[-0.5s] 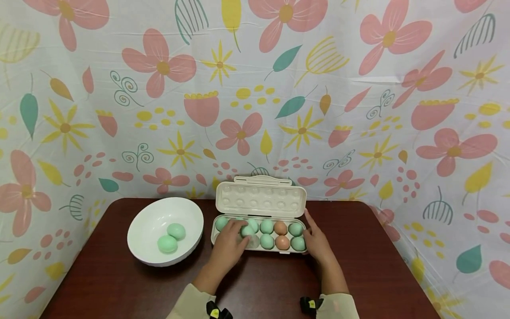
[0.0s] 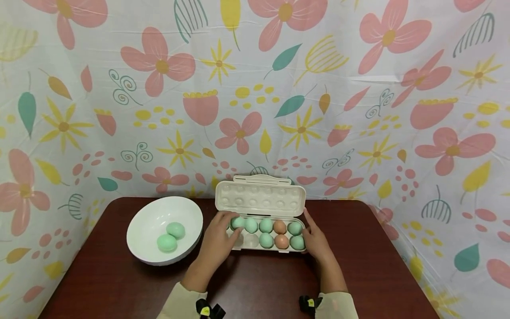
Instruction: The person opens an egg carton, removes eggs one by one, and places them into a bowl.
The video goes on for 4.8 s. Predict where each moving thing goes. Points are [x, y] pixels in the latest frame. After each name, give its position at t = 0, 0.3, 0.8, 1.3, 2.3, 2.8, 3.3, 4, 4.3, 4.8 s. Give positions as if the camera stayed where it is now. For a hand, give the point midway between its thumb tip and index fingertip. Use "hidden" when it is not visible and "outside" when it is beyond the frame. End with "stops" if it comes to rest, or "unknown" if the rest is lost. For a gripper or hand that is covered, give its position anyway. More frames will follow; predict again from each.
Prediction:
pale green egg: [236, 222] [227, 218] [210, 216] [193, 216] [189, 232] [189, 234] [189, 236] [180, 236] stops
left hand: [249, 223] [238, 219] [220, 217] [204, 215] [200, 229] [198, 233] [199, 235] [201, 225] [208, 220] [230, 222]

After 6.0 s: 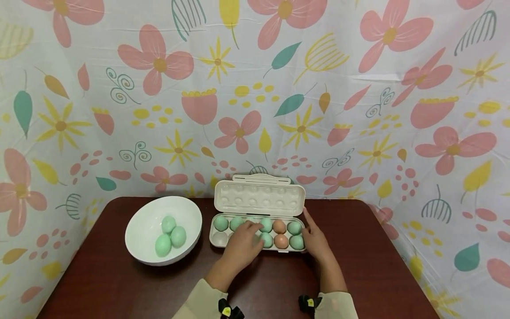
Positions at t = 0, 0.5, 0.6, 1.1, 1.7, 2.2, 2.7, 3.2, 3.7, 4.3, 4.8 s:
pale green egg: [266, 240] [266, 240] [266, 240] [266, 240] [266, 238] [263, 231] [256, 223] [246, 217] [228, 213] [209, 211] [193, 210]
left hand: [272, 233] [275, 236] [276, 237] [276, 237] [276, 236] [274, 230] [268, 222] [257, 216] [240, 212] [221, 209] [203, 207]

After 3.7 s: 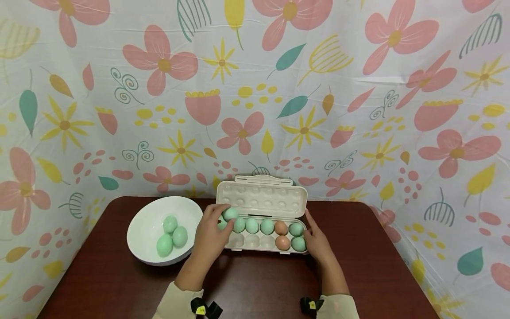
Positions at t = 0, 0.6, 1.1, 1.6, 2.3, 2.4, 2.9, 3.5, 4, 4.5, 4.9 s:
pale green egg: [230, 214] [211, 212] [195, 211] [190, 218] [193, 226] [194, 226] [194, 228] [193, 227] [186, 227] stops
left hand: [242, 213] [223, 209] [205, 208] [201, 215] [204, 224] [204, 224] [203, 227] [205, 224] [208, 216] [223, 211] [235, 214]

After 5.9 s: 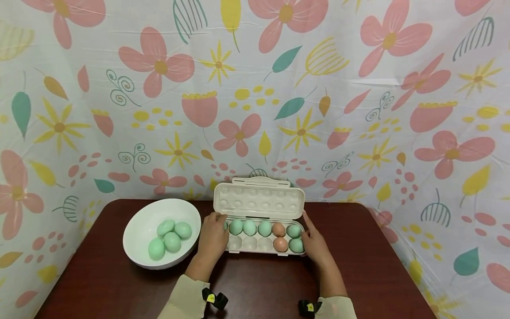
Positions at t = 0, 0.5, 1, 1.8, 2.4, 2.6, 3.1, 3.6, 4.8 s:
pale green egg: [224, 226] [224, 226] [224, 227] [225, 226] [225, 222] [224, 220] [216, 218] [203, 218] [187, 226]
left hand: [235, 222] [232, 225] [232, 226] [234, 225] [236, 222] [236, 220] [228, 219] [215, 217] [199, 224]

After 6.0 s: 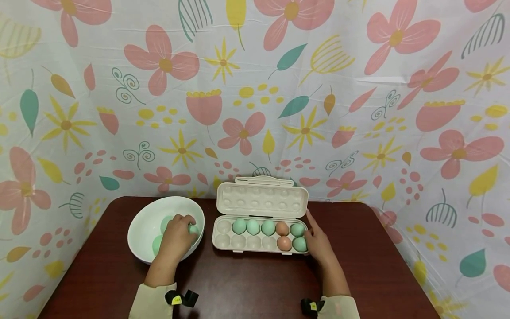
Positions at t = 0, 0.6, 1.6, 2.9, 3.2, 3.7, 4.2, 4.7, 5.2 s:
left hand: [202, 230] [203, 229] [209, 218] [242, 219] [247, 221] [251, 223] stops

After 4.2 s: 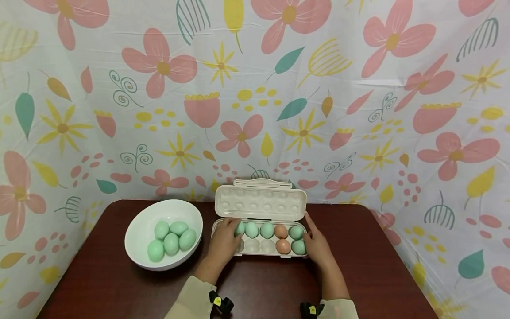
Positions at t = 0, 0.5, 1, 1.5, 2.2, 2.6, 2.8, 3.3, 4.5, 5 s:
pale green egg: [239, 229] [239, 228] [239, 228] [239, 227] [235, 222] [227, 222] [221, 221] [206, 220] [191, 229] [192, 231]
left hand: [250, 227] [249, 227] [250, 228] [250, 226] [247, 221] [238, 221] [233, 221] [216, 219] [202, 227] [202, 231]

